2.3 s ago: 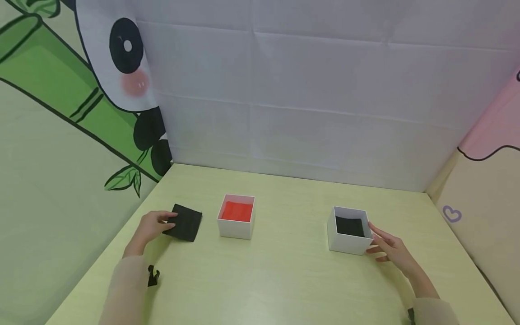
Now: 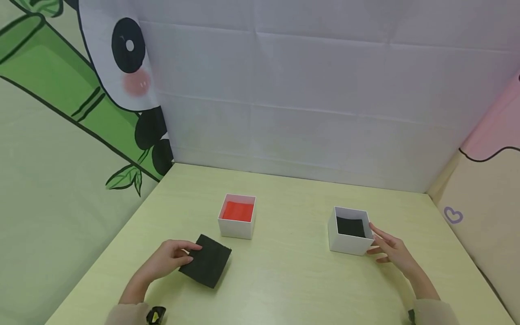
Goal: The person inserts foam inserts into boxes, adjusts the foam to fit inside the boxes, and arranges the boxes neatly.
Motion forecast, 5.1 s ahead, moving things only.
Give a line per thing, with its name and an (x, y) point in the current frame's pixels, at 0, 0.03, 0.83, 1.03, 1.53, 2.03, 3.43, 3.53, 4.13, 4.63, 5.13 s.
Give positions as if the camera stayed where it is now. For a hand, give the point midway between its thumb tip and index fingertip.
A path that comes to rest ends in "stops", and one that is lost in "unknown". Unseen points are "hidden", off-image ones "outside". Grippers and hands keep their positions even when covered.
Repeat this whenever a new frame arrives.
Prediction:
black square foam insert: (206, 261) (207, 261) (248, 265) (256, 259) (274, 256) (293, 252) (332, 229) (334, 228) (345, 225) (348, 222) (351, 222)
left hand: (192, 253) (192, 253) (232, 256) (238, 253) (257, 250) (274, 247) (314, 222) (316, 222) (326, 219) (330, 217) (333, 214)

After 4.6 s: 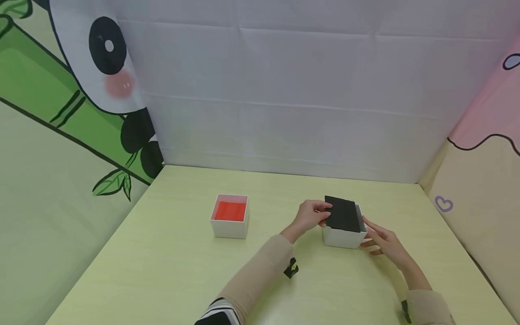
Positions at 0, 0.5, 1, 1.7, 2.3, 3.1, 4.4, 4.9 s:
black square foam insert: (341, 214) (344, 214) (344, 214) (345, 215) (346, 215) (347, 218) (351, 220) (350, 221)
left hand: (324, 210) (326, 207) (325, 210) (328, 209) (331, 213) (336, 229) (347, 230) (348, 229)

